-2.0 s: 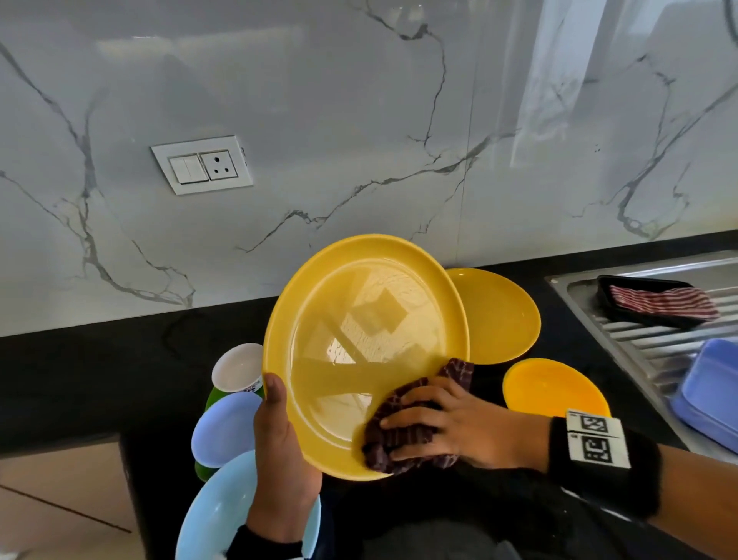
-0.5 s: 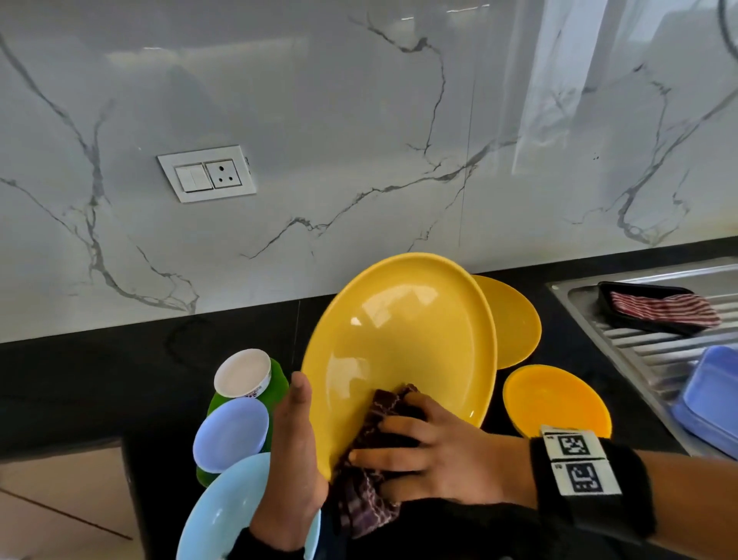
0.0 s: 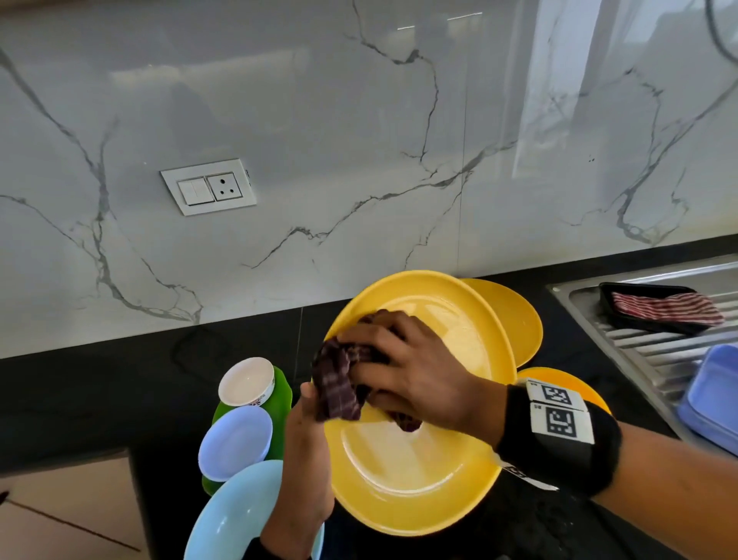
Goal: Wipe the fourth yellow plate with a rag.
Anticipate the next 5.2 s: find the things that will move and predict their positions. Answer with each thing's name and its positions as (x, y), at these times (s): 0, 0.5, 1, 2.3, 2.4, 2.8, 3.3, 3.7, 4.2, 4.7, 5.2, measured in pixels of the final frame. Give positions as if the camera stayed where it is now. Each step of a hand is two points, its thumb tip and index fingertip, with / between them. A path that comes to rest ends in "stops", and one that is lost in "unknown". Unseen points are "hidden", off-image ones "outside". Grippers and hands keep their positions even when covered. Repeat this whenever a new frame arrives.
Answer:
large yellow plate: (417, 403) (390, 380) (375, 363) (386, 366) (388, 372) (369, 348) (390, 383) (387, 397) (363, 387) (344, 351) (367, 355)
maroon checked rag: (348, 375) (436, 298) (387, 432) (390, 331) (428, 306) (352, 455) (411, 291) (316, 354) (465, 347) (450, 484) (340, 323)
left hand: (316, 369)/(356, 379) (311, 380)/(321, 364) (296, 373)/(311, 352) (296, 383)/(314, 357) (296, 387)/(316, 366) (271, 367)/(305, 359) (308, 378)/(329, 372) (327, 387)/(328, 379) (298, 412)/(302, 391) (280, 365)/(290, 349) (286, 363)/(319, 339)
right hand: (357, 382)/(346, 365) (431, 303)/(443, 271) (400, 497)/(387, 447) (392, 353)/(388, 311) (420, 314)/(427, 278) (394, 488)/(364, 454) (414, 318)/(417, 279) (350, 365)/(319, 348) (439, 338)/(447, 297) (407, 444)/(405, 422) (330, 351)/(327, 280)

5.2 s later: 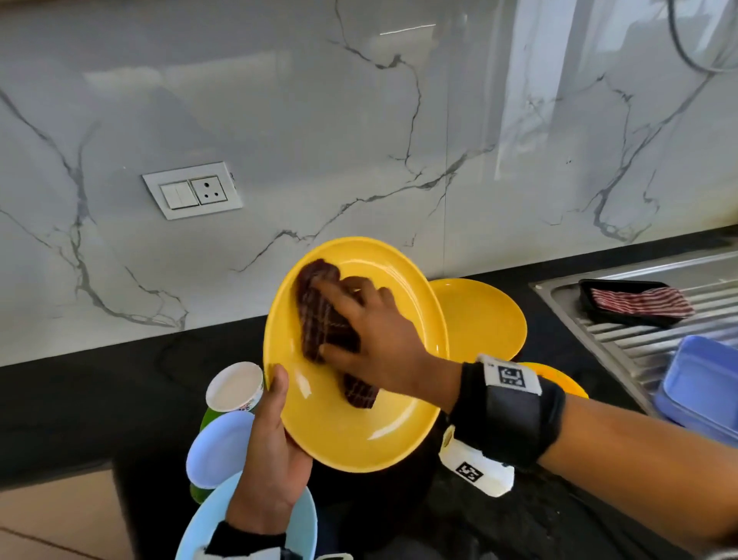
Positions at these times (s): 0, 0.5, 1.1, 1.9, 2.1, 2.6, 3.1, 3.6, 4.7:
large yellow plate: (356, 354) (343, 354) (347, 348) (358, 346) (357, 355) (382, 378) (452, 439) (479, 445) (509, 398)
maroon checked rag: (329, 323) (397, 330) (394, 356) (413, 422) (423, 333) (337, 455) (512, 429) (504, 303) (470, 416)
left hand: (276, 365)/(308, 340) (261, 386)/(297, 349) (269, 378)/(298, 348) (282, 389)/(308, 347) (289, 403)/(316, 349) (316, 369)/(360, 375) (359, 384)/(346, 354) (402, 401)/(400, 472) (439, 388)/(425, 386)
right hand: (320, 352)/(315, 281) (409, 347)/(390, 309) (415, 374)/(388, 352) (438, 440)/(404, 414) (434, 351)/(416, 319) (357, 527)/(328, 430) (503, 464)/(491, 429) (503, 326)/(494, 284) (466, 447)/(435, 385)

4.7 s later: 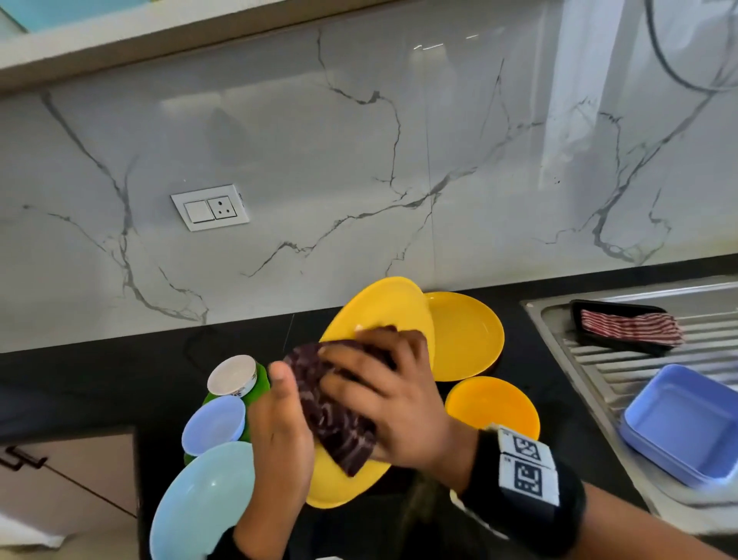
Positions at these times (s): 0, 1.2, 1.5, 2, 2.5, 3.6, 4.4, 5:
large yellow plate: (367, 393) (383, 336) (452, 344) (367, 379) (342, 368) (378, 388) (392, 390) (371, 369)
maroon checked rag: (337, 404) (427, 348) (452, 351) (492, 354) (481, 343) (417, 329) (354, 353) (410, 480)
left hand: (278, 373)/(317, 379) (370, 372)/(354, 400) (455, 431)/(429, 439) (380, 471)/(346, 457) (261, 375)/(284, 361) (296, 407)/(322, 378) (329, 412)/(350, 372) (302, 380)/(329, 357)
right hand: (323, 427)/(315, 377) (428, 306)/(400, 318) unknown

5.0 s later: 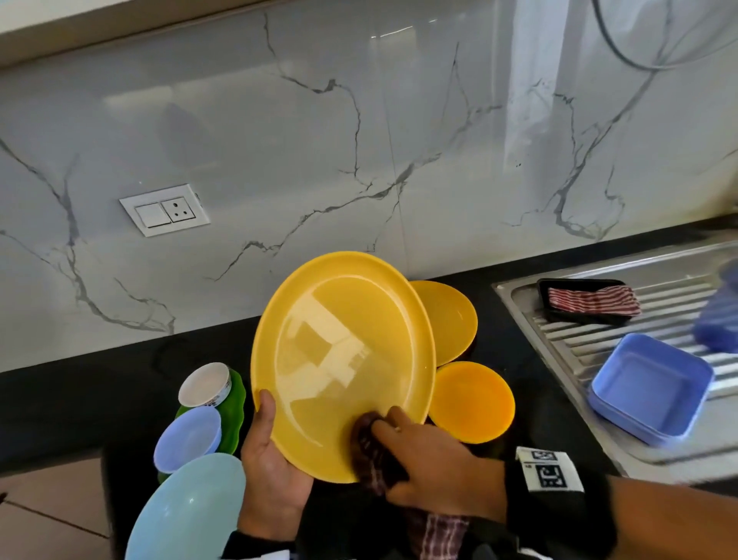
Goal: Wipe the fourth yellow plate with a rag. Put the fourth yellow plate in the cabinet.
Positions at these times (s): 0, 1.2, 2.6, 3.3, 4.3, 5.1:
large yellow plate: (343, 367) (330, 324) outside outside outside outside
maroon checked rag: (392, 473) (600, 372) hidden hidden hidden (543, 273)
left hand: (270, 386)/(300, 358) (236, 360)/(264, 327) (77, 57)/(43, 17) (61, 41)/(35, 5) (62, 43)/(38, 9) unknown
right hand: (385, 489)/(370, 424) (594, 371)/(603, 354) outside outside outside (449, 266)/(457, 243)

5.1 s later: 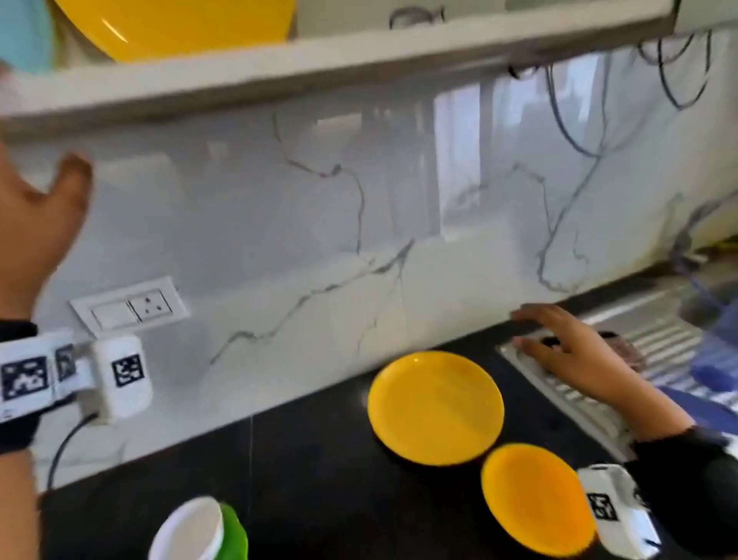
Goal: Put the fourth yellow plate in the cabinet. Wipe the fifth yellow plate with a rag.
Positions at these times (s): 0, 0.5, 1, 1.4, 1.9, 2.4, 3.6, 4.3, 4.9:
large yellow plate: (436, 408) (436, 408) (436, 408) (446, 403) (430, 418) (394, 418) (334, 423) (346, 429) (341, 428)
maroon checked rag: (625, 352) (675, 442) (668, 438) (667, 435) (586, 419) (450, 391) (398, 459) (323, 504) (306, 480)
right hand: (512, 350)/(510, 324) (693, 463)/(694, 448) (652, 458)/(679, 434) (658, 462)/(667, 427) unknown

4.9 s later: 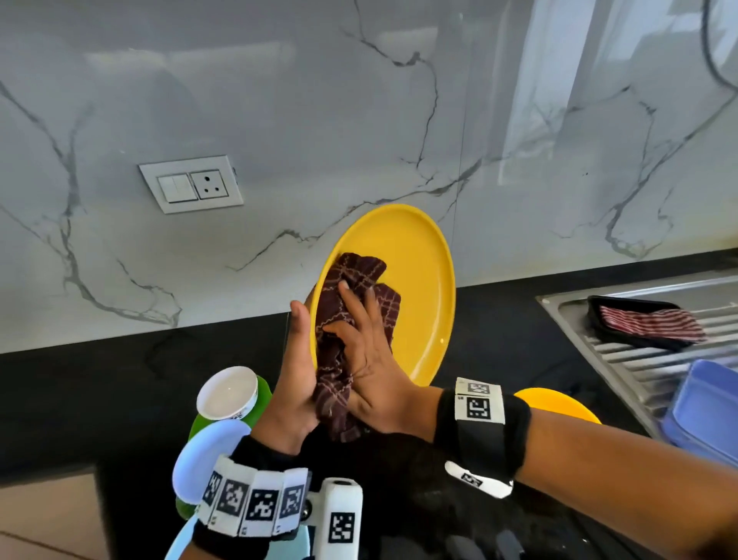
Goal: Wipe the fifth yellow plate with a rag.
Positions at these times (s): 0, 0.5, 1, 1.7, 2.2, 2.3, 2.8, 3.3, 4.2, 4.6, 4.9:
large yellow plate: (384, 306) (367, 320) (348, 310) (345, 324) (364, 321) (379, 334) (369, 331) (377, 321) (376, 330) (351, 318) (374, 307)
maroon checked rag: (349, 335) (366, 286) (385, 355) (371, 325) (367, 317) (355, 278) (349, 390) (392, 256) (366, 255) (427, 309) (371, 408)
left hand: (304, 296)/(344, 285) (316, 310)/(323, 293) (293, 309)/(311, 287) (257, 329)/(285, 308) (289, 318)/(318, 298) (294, 321)/(322, 301) (289, 315)/(326, 314) (297, 324)/(314, 294) (289, 316)/(305, 298) (274, 321)/(285, 293) (287, 302)/(305, 277)
right hand: (320, 372)/(320, 322) (344, 295)/(349, 263) (367, 367)/(384, 316) (412, 310)/(399, 281) (343, 342)/(377, 276) (331, 302)/(363, 244) (355, 428)/(330, 386) (379, 266)/(397, 220) (352, 277)/(355, 231) (423, 318)/(427, 280) (374, 433)/(353, 396)

